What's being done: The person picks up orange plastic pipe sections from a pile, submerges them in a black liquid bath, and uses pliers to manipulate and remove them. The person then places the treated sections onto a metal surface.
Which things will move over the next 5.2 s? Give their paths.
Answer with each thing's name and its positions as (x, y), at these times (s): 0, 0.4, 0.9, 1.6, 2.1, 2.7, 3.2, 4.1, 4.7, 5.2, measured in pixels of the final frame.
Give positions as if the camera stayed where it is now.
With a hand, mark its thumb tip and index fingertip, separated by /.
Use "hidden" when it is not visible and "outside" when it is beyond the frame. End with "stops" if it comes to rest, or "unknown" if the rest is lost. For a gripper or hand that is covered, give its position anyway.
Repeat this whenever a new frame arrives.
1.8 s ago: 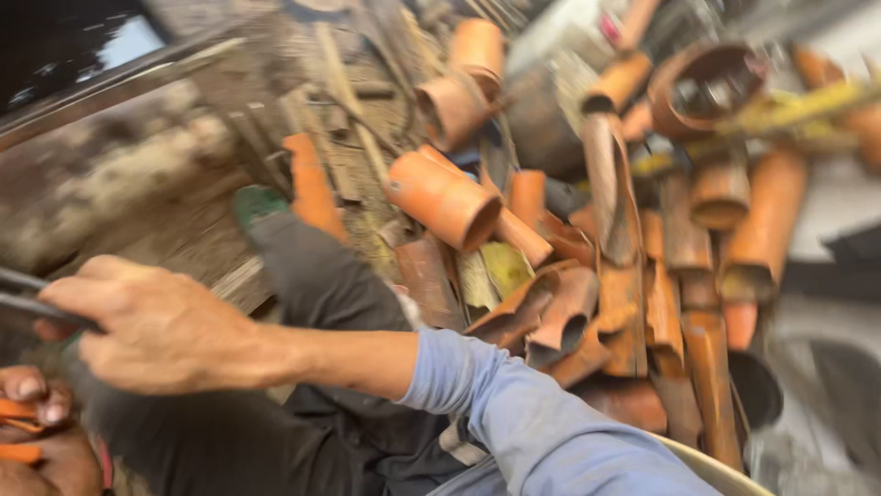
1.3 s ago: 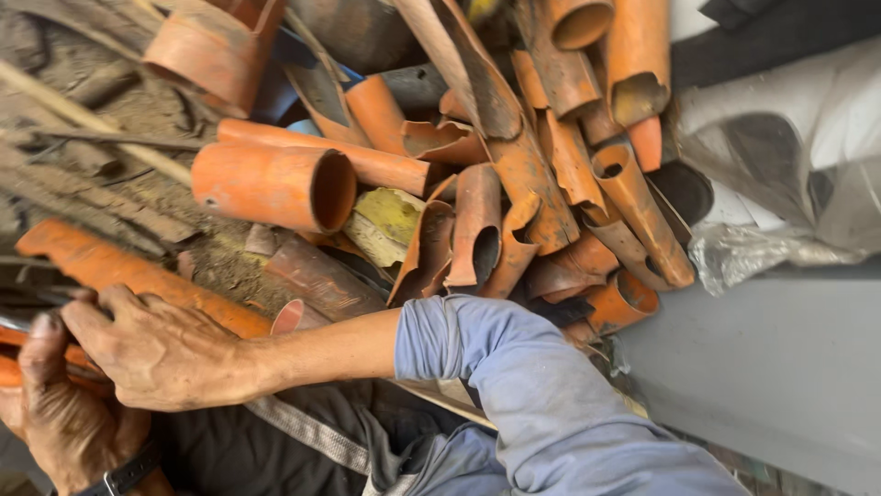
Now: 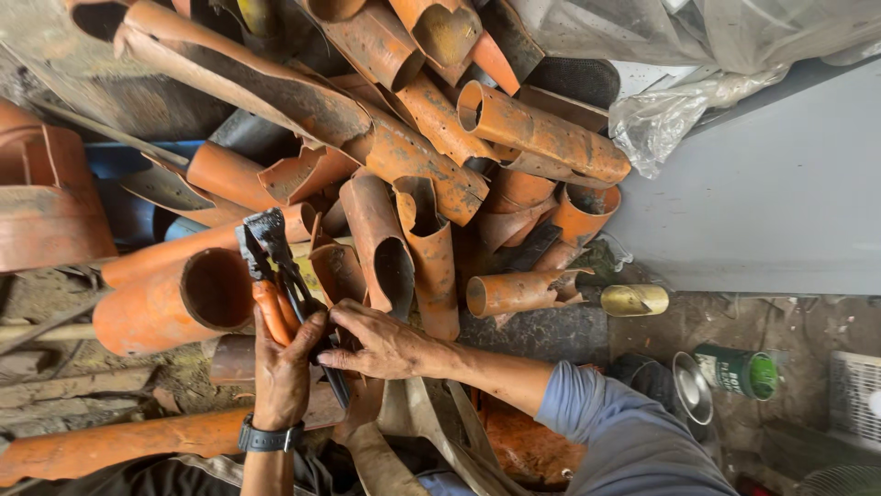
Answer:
wide-jaw metal tongs: (293, 292) (296, 287) (225, 310) (161, 307) (143, 316) outside outside hidden hidden hidden
orange-handled pliers: (268, 296) (266, 290) (188, 316) (115, 309) (95, 319) outside outside hidden hidden hidden
notched orange plastic pipe section: (544, 134) (544, 134) (494, 121) (520, 178) (508, 164) (482, 140) outside outside outside outside
left hand: (317, 318)/(285, 284) (315, 311)/(280, 277) (247, 327)/(209, 301) (177, 325)/(146, 299) (162, 332)/(123, 307) outside outside unknown
right hand: (325, 363)/(331, 330) (317, 342)/(313, 307) (435, 117)/(423, 83) (469, 179)/(462, 160) (454, 169)/(450, 151) (474, 138)/(483, 130) outside outside unknown

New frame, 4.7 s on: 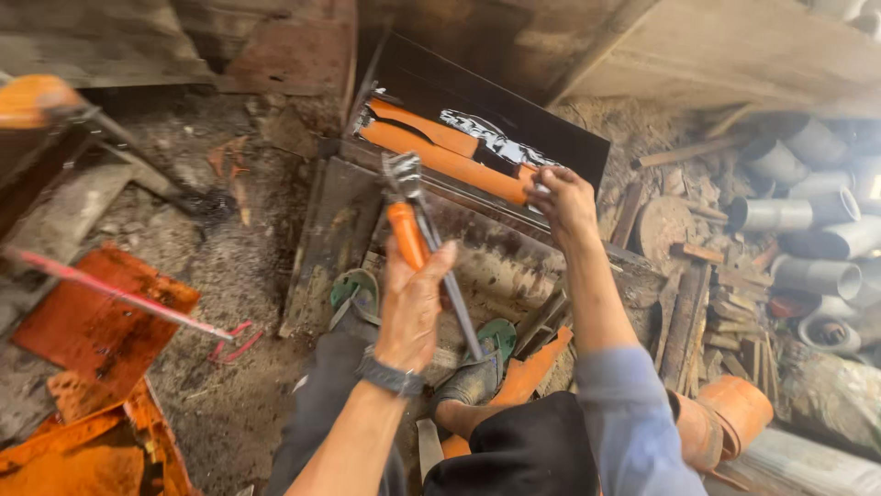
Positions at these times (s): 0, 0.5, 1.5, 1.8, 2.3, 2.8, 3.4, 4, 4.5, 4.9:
wide-jaw metal tongs: (431, 241) (438, 234) (530, 190) (512, 195) (503, 195) (505, 199) (495, 202) stops
orange-handled pliers: (403, 225) (422, 234) (464, 237) (456, 238) (460, 245) stops
left hand: (453, 248)/(430, 230) (460, 257)/(437, 252) (495, 244)/(500, 254) (490, 241)/(490, 252) (488, 247)/(490, 250) (494, 249)/(496, 254) (490, 253)/(497, 254) (488, 248)/(495, 249) stops
right hand: (547, 170)/(541, 169) (450, 321)/(450, 285) (518, 236)/(518, 231) (504, 237)/(502, 231) (503, 239)/(498, 239) (507, 243)/(502, 243) (503, 244)/(497, 247) (504, 243)/(495, 247) stops

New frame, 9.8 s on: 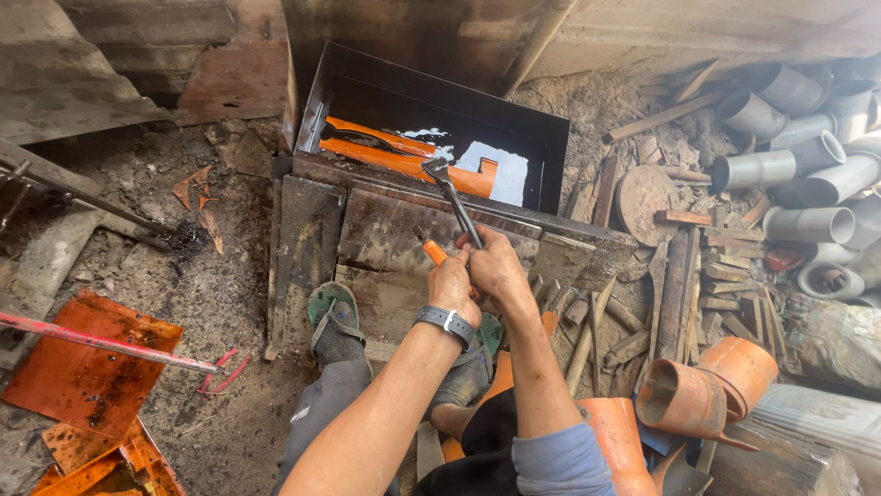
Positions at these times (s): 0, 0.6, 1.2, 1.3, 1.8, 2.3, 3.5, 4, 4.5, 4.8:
wide-jaw metal tongs: (454, 203) (520, 172) (485, 166) (471, 164) (519, 146) (506, 150) (526, 175) (498, 157) (470, 148) (463, 146)
orange-handled pliers: (434, 249) (438, 237) (439, 235) (439, 233) (429, 230) (433, 221) (430, 220) (429, 224) (425, 215) (421, 217)
notched orange plastic pipe section: (409, 157) (409, 157) (395, 150) (392, 149) (390, 143) (387, 138) (370, 129) (367, 129) (374, 136) (352, 138)
left hand: (462, 250)/(467, 256) (462, 237)/(462, 249) (465, 234)/(466, 245) (466, 232)/(466, 244) (454, 229)/(455, 239) (460, 222)/(460, 233) (457, 222)/(456, 232) (457, 222)/(457, 233) (456, 220)/(454, 232) (455, 218)/(453, 225)
right hand: (467, 247)/(458, 250) (537, 186)/(537, 185) (507, 181)/(509, 183) (494, 180)/(495, 182) (534, 159)/(538, 159) (531, 157)/(532, 161) (559, 190)/(551, 190) (525, 171)/(524, 173) (492, 147)/(499, 145) (485, 141)/(491, 143)

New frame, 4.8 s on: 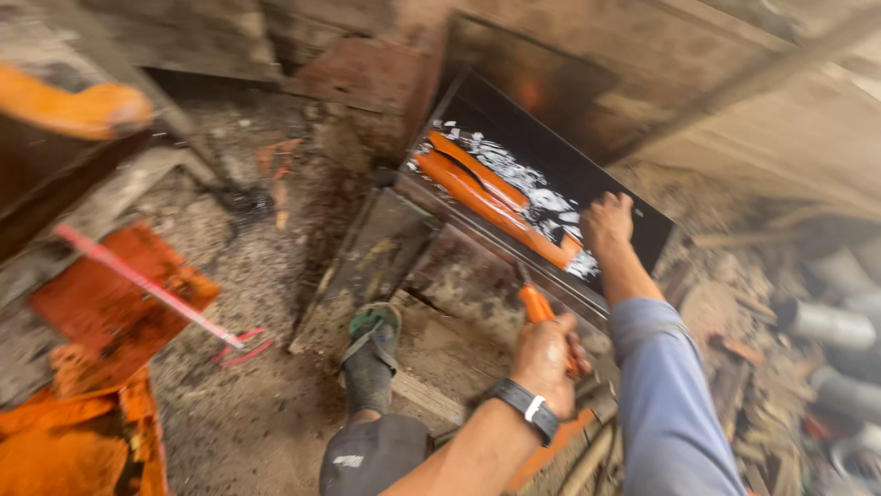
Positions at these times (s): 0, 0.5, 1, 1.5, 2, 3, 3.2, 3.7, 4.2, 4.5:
wide-jaw metal tongs: (564, 223) (573, 235) (572, 259) (567, 248) (575, 236) (581, 274) (584, 277) (588, 271) (562, 260) (546, 257)
notched orange plastic pipe section: (496, 198) (492, 207) (495, 221) (469, 228) (502, 220) (522, 233) (530, 235) (530, 231) (518, 234) (511, 232)
left hand: (573, 320)/(568, 327) (565, 309)/(563, 314) (587, 324)/(583, 332) (581, 304)/(579, 306) (574, 326)/(572, 335) (575, 325)/(572, 337) (573, 328)/(569, 335) (576, 329)/(572, 336) (575, 324)/(569, 329) (579, 325)/(578, 334)
right hand: (591, 228)/(594, 231) (606, 242)/(614, 242) (613, 296)/(620, 288) (603, 264)/(611, 258) (603, 229)/(607, 228) (608, 299)/(626, 275) (620, 306)/(636, 281) (603, 285)/(604, 283) (582, 293)/(585, 294) (572, 284)/(575, 284)

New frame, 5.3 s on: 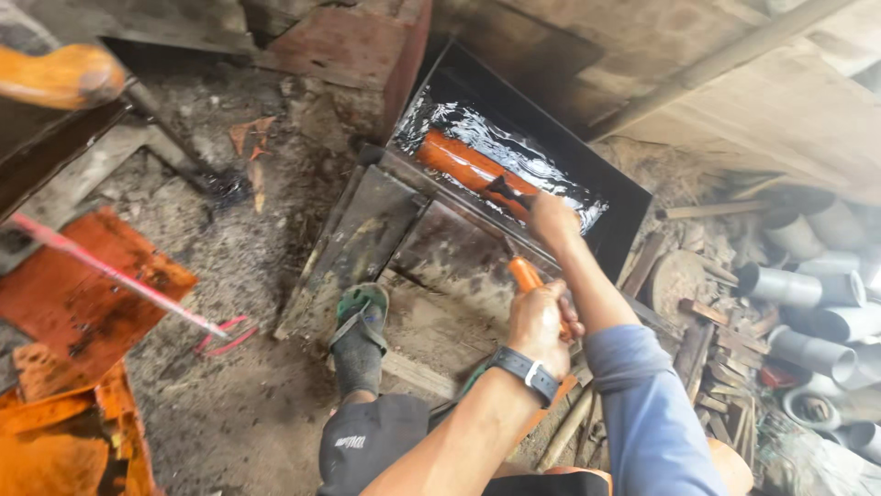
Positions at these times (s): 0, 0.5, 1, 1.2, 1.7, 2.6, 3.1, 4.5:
wide-jaw metal tongs: (515, 197) (508, 191) (510, 192) (525, 195) (544, 204) (581, 221) (576, 229) hidden
orange-handled pliers: (524, 274) (511, 268) (504, 263) (500, 262) (503, 263) (506, 265) (509, 264) (488, 250)
left hand: (561, 283)/(558, 290) (546, 273)/(541, 281) (539, 269)/(534, 274) (534, 265)/(532, 272) (535, 268)/(532, 277) (538, 266)/(533, 275) (537, 269)/(534, 277) (518, 251)/(517, 261)
right hand: (515, 210)/(521, 202) (524, 206)/(521, 197) (521, 205)/(523, 202) (540, 226)/(526, 199) (572, 219)/(556, 198) (603, 243)/(585, 218) (589, 240)/(589, 236) (502, 173)/(503, 166)

